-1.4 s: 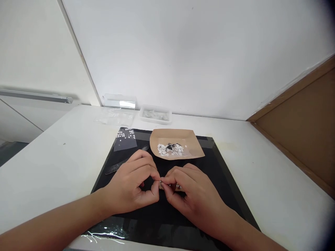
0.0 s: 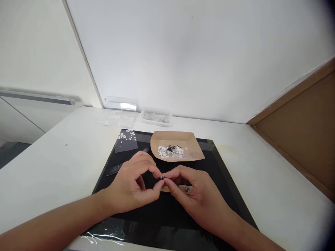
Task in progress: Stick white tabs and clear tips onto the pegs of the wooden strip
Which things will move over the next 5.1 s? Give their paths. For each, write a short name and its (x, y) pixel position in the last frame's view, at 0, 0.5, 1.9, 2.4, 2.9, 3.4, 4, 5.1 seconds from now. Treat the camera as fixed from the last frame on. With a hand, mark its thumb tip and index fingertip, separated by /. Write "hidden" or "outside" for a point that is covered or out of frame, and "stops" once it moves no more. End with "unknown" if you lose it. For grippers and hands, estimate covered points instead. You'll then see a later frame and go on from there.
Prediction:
small decorated nail tip: (162, 178) (164, 177) (166, 177) (168, 176) (168, 175) (167, 172) (171, 164) (164, 182)
left hand: (160, 182)/(161, 178) (159, 182)/(161, 179) (160, 183)/(166, 178) (159, 182)/(164, 178) (159, 178)/(163, 177) (157, 178)/(162, 177) (150, 154)/(154, 153) (161, 206)/(159, 183)
right hand: (165, 180)/(161, 181) (166, 179)/(161, 180) (170, 176)/(168, 175) (171, 175)/(169, 174) (172, 175)/(169, 172) (170, 174)/(167, 171) (173, 166)/(173, 167) (166, 184)/(164, 184)

